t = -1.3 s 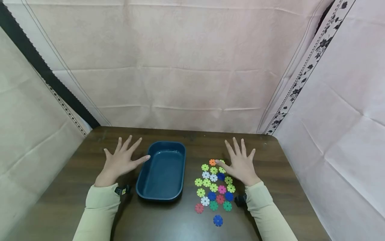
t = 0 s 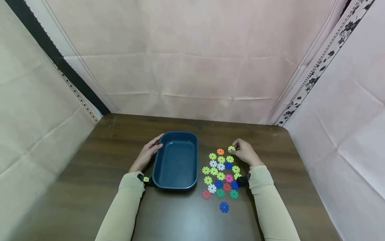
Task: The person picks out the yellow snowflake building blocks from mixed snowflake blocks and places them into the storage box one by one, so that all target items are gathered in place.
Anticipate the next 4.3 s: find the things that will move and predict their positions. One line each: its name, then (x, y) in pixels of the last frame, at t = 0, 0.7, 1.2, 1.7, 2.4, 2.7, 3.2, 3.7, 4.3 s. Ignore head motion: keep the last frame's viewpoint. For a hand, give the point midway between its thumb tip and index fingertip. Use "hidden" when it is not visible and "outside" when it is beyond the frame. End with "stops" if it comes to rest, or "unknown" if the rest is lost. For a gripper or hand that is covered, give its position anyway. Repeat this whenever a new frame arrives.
yellow snowflake block: (232, 149) (168, 136) (169, 152) stops
right hand: (229, 149) (168, 133) (166, 139) (205, 142) (229, 158) (229, 158) (231, 155) (231, 154) (231, 152)

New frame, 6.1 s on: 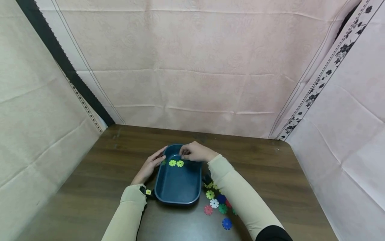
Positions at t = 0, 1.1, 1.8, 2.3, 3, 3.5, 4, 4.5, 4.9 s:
yellow snowflake block: (215, 169) (215, 169) (215, 169) (215, 168) (216, 166) (216, 167) (215, 164) (207, 157) (189, 159)
right hand: (180, 156) (210, 162) (213, 168) (213, 169) (214, 166) (215, 166) (215, 162) (205, 154) (187, 156)

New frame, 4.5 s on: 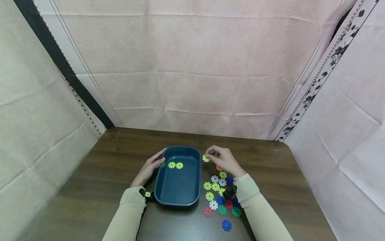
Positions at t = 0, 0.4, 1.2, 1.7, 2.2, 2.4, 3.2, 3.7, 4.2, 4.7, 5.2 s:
yellow snowflake block: (206, 158) (188, 161) (189, 165) stops
right hand: (205, 155) (187, 157) (184, 162) (182, 160) (183, 159) (185, 158) (208, 163) (223, 171) stops

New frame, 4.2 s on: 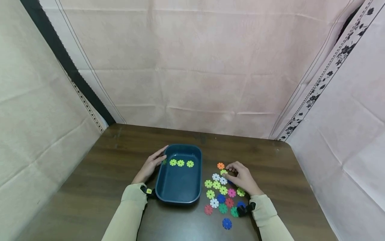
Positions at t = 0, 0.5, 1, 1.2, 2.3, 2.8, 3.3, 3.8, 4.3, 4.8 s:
yellow snowflake block: (223, 172) (224, 171) (224, 171) (226, 170) (227, 169) (227, 168) (227, 165) (224, 162) (206, 152) (180, 155)
right hand: (223, 173) (224, 173) (224, 172) (225, 171) (226, 169) (226, 167) (226, 165) (222, 161) (204, 151) (177, 153)

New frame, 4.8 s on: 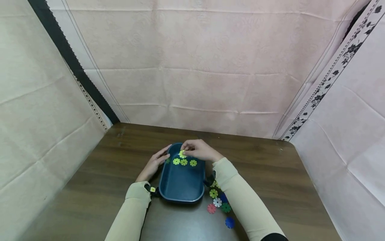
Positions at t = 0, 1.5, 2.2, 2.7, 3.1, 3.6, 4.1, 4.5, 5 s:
yellow snowflake block: (183, 154) (175, 173) stops
right hand: (181, 152) (174, 159) (182, 155) (197, 153) (215, 158) (230, 173) (243, 181) (242, 182) (245, 179)

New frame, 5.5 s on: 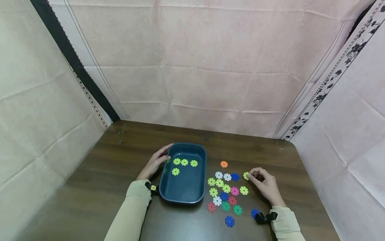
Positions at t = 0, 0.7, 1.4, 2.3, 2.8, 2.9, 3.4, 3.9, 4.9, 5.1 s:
yellow snowflake block: (246, 176) (246, 173) (235, 162) (193, 147) (182, 159) (182, 161) (184, 169) (183, 172) stops
right hand: (248, 175) (248, 171) (237, 159) (192, 144) (181, 155) (181, 158) (181, 165) (180, 164) (181, 159) (181, 159)

